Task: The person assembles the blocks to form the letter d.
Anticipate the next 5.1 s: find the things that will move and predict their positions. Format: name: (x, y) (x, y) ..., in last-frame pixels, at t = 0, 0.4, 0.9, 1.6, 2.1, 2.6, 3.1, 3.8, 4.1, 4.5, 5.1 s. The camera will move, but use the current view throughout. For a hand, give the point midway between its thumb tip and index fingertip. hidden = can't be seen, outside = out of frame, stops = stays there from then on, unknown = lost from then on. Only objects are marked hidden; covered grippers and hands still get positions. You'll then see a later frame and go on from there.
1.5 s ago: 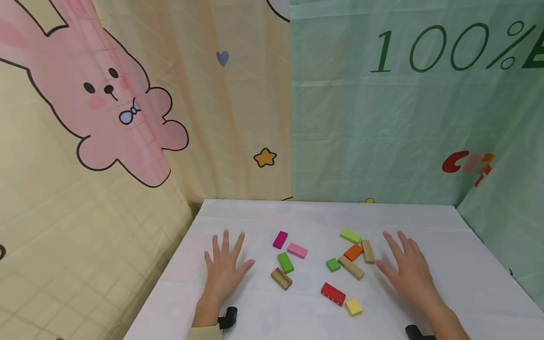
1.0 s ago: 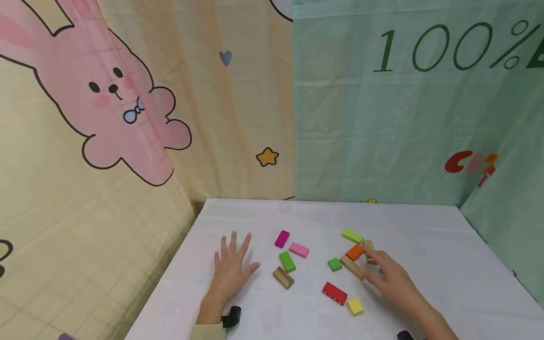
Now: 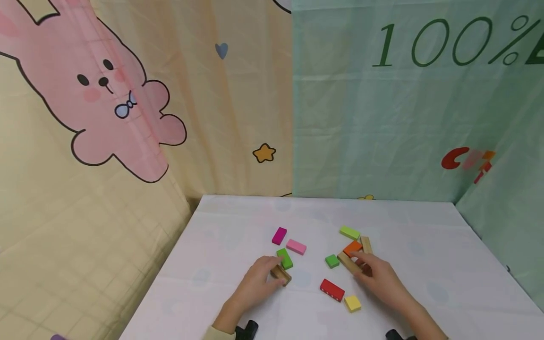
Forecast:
left hand: (283, 271) (285, 277) (285, 277) (284, 275) (284, 274) (284, 265) (306, 262) (341, 267) (346, 267) (349, 273) (348, 275)
right hand: (350, 266) (347, 267) (346, 271) (345, 271) (343, 269) (342, 270) (353, 260) (363, 241) (365, 244) (365, 247) (367, 249)

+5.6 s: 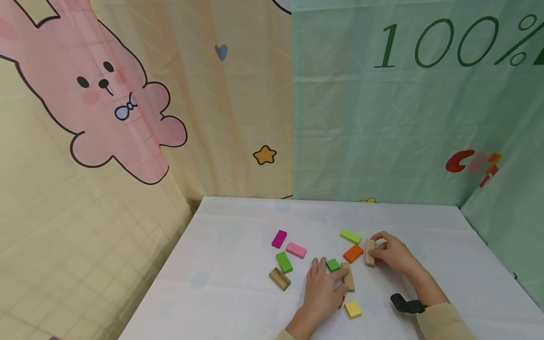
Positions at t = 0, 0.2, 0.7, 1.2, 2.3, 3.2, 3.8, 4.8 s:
long plain wooden block: (370, 252) (367, 253) (357, 251) (348, 250) (343, 252) stops
orange block: (354, 253) (354, 253) (346, 252) (339, 250) (334, 250) stops
lime green block: (351, 236) (351, 236) (347, 234) (343, 231) stops
right hand: (370, 249) (369, 248) (357, 245) (348, 245) (343, 250) (342, 252) (349, 243) (333, 248)

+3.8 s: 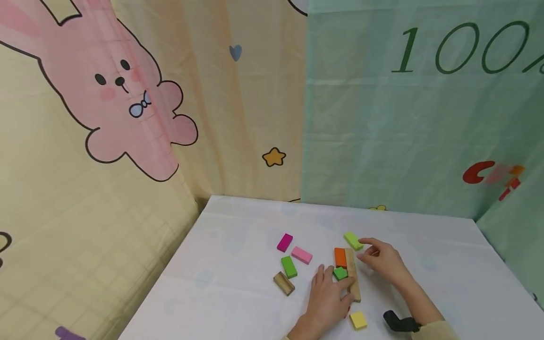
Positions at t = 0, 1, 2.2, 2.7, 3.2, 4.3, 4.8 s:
orange block: (340, 257) (340, 257) (340, 257) (341, 256) (341, 253) (346, 240) (347, 240)
right hand: (356, 251) (339, 255) (337, 256) (342, 248) (343, 246) (349, 233) (349, 233)

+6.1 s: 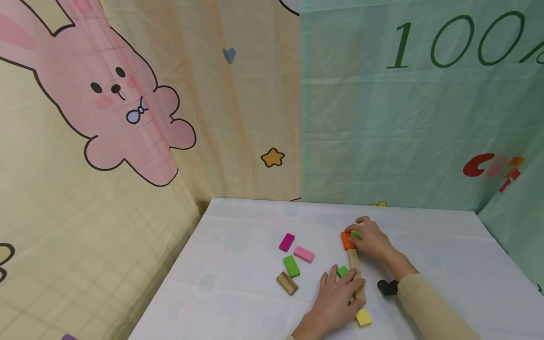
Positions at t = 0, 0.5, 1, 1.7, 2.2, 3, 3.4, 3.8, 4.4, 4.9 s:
right hand: (347, 238) (349, 239) (350, 238) (350, 239) (351, 239) (356, 233) (359, 234) stops

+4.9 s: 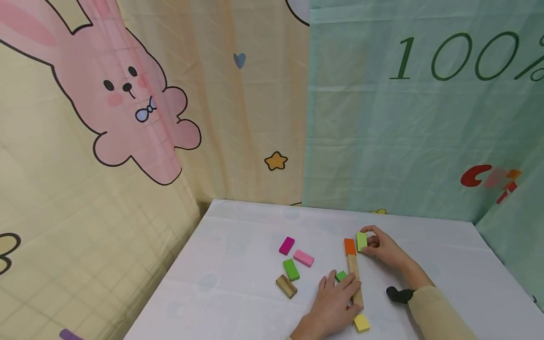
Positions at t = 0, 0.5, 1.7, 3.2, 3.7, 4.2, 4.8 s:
lime green block: (362, 242) (364, 242) (360, 231) (349, 229) stops
right hand: (360, 241) (363, 240) (360, 230) (347, 228) stops

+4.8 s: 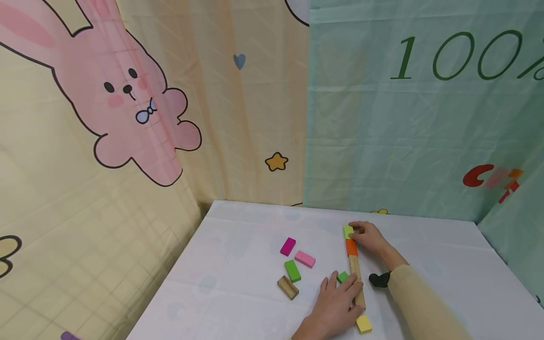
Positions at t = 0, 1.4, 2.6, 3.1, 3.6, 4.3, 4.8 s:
right hand: (348, 231) (352, 234) (353, 272) (353, 278) stops

